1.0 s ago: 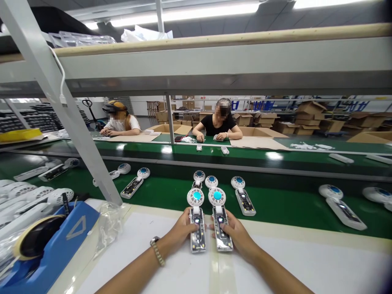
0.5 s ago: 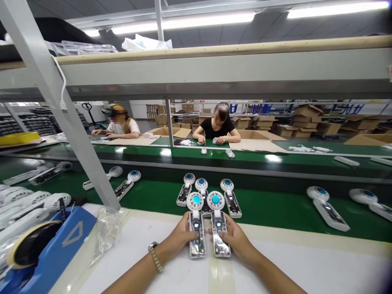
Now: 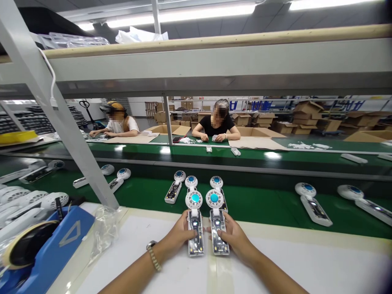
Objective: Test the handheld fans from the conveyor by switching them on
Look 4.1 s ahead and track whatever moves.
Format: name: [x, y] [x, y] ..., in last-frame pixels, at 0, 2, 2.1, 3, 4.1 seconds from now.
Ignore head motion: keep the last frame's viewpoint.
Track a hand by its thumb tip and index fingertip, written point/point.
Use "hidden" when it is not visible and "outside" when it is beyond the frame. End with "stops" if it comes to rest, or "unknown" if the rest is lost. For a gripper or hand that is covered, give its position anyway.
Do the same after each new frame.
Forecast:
white handheld fan: [195, 223] [105, 181] stops
white handheld fan: [218, 222] [132, 184] stops
white handheld fan: [191, 184] [152, 195] [153, 198] [184, 224] [185, 224]
white handheld fan: [218, 187] [170, 198] [174, 207] [217, 220] [216, 221]
left hand: [200, 235]/[198, 215] [162, 193]/[156, 194] [164, 192]/[160, 195] [190, 229]/[188, 215] [189, 230]/[188, 215]
right hand: [218, 231]/[217, 212] [165, 201]/[168, 202] [172, 208]/[175, 208] [217, 222]/[215, 210] [217, 221]/[216, 209]

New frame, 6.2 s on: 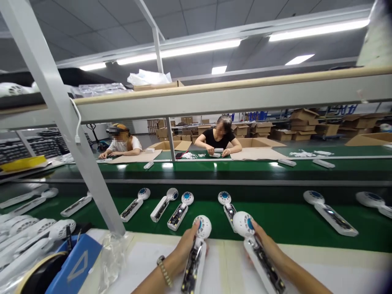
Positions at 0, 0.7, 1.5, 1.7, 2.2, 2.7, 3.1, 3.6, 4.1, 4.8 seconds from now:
white handheld fan: [196, 253] [145, 201] stops
white handheld fan: [258, 252] [192, 212] stops
white handheld fan: [180, 211] [168, 215] [196, 241] [197, 240] [196, 241] [196, 240] [197, 241] [196, 241] [196, 241] [213, 245]
white handheld fan: [228, 207] [214, 212] [220, 239] [219, 238] [219, 238] [220, 238] [219, 240] [219, 240] [219, 240] [243, 242]
left hand: [198, 217]/[205, 235] [178, 212]/[171, 208] [201, 242]/[198, 232] [202, 242]/[198, 231] [201, 244]/[199, 232] [201, 243]/[198, 231] [202, 248]/[198, 231] [202, 248]/[198, 231] [202, 249]/[199, 231] [217, 215]/[221, 223]
right hand: [250, 220]/[246, 247] [212, 210]/[216, 211] [219, 237]/[218, 224] [219, 239]/[217, 225] [219, 238]/[218, 226] [219, 239]/[219, 223] [218, 246]/[217, 223] [218, 246]/[217, 225] [217, 246]/[216, 224] [237, 212]/[228, 229]

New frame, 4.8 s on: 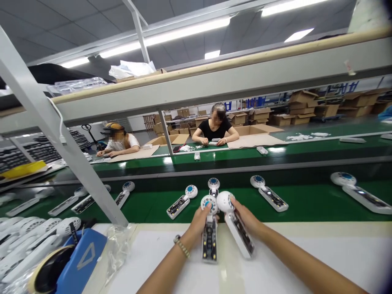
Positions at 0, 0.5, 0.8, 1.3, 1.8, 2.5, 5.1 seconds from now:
white handheld fan: [209, 229] [211, 194] stops
white handheld fan: [236, 225] [235, 190] stops
white handheld fan: [213, 188] [204, 195] [200, 200] [194, 224] [195, 230] [194, 230] [89, 289]
white handheld fan: [269, 193] [259, 185] [253, 194] [224, 216] [213, 229] [212, 231] outside
left hand: [212, 203]/[216, 209] [206, 188]/[204, 188] [202, 191]/[201, 198] [198, 223]/[196, 217] [200, 233]/[197, 221] [200, 234]/[197, 222] [116, 252]/[112, 248]
right hand: [230, 198]/[222, 214] [254, 191]/[257, 184] [250, 188]/[253, 187] [224, 209]/[224, 210] [220, 225]/[220, 219] [220, 226]/[219, 219] [156, 255]/[159, 235]

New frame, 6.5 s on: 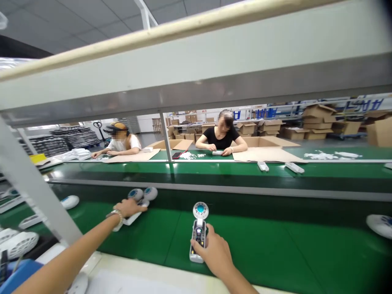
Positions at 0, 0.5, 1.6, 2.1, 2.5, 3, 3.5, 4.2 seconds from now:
white handheld fan: [127, 207] outside hidden outside stops
white handheld fan: [141, 205] outside outside stops
white handheld fan: [198, 233] [181, 240] [162, 231] [177, 259] [185, 262] [189, 260] [191, 259] [192, 257]
white handheld fan: [381, 226] [381, 226] hidden outside [206, 279] [203, 284] [202, 284] [199, 291]
left hand: [150, 212]/[139, 208] outside [174, 220]/[172, 221] [190, 249]/[186, 241] [188, 272]/[186, 247] [190, 271]/[189, 248] [191, 272]/[189, 249] [193, 283]/[189, 250]
right hand: [196, 241]/[203, 229] [192, 245]/[193, 232] unknown

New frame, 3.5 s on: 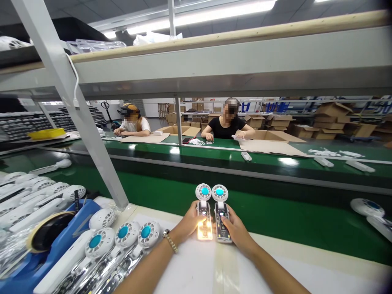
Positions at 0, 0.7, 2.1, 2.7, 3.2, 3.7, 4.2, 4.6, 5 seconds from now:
white handheld fan: [204, 212] [204, 212] [198, 228] [156, 265] [154, 258] stops
white handheld fan: [222, 214] [222, 214] [229, 244] outside [203, 272] stops
white handheld fan: [374, 217] [374, 217] [374, 217] [374, 217] [374, 217] [283, 204] [266, 216] [258, 229] [252, 229]
white handheld fan: hidden hidden hidden hidden [351, 215] [337, 218] [280, 226] [269, 227] [269, 227]
left hand: [208, 216]/[204, 204] [210, 221]/[205, 204] [199, 203]/[208, 219] [155, 261]/[156, 236] [242, 249]/[237, 235] [288, 215]/[270, 203] [251, 210]/[246, 207] [248, 228]/[245, 214] [249, 229]/[245, 215]
right hand: [220, 214]/[220, 204] [219, 218]/[220, 204] [232, 209]/[222, 223] outside/[182, 246] [303, 204]/[317, 201] [327, 218]/[343, 226] [278, 222]/[271, 213] [266, 225]/[262, 215] [268, 227]/[262, 214]

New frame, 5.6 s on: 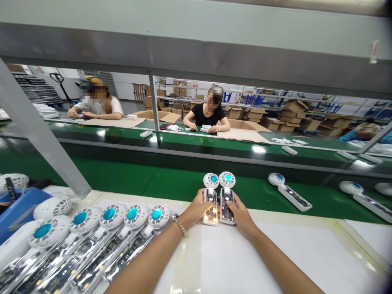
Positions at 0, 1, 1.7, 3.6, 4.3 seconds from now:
white handheld fan: [211, 199] [210, 199] [211, 200] hidden [173, 249]
white handheld fan: [227, 198] [227, 198] [228, 198] [273, 225] [273, 225]
white handheld fan: [289, 191] [289, 191] [289, 191] [224, 178] [244, 226]
white handheld fan: [366, 199] [366, 199] [366, 199] [309, 183] [320, 206]
left hand: [214, 204]/[211, 192] [215, 207]/[211, 192] [216, 208]/[212, 193] [228, 168]/[228, 169] [248, 222]/[238, 215]
right hand: [227, 199]/[225, 190] [226, 201]/[225, 190] [225, 201]/[226, 190] [281, 190]/[290, 196] [281, 215]/[272, 207]

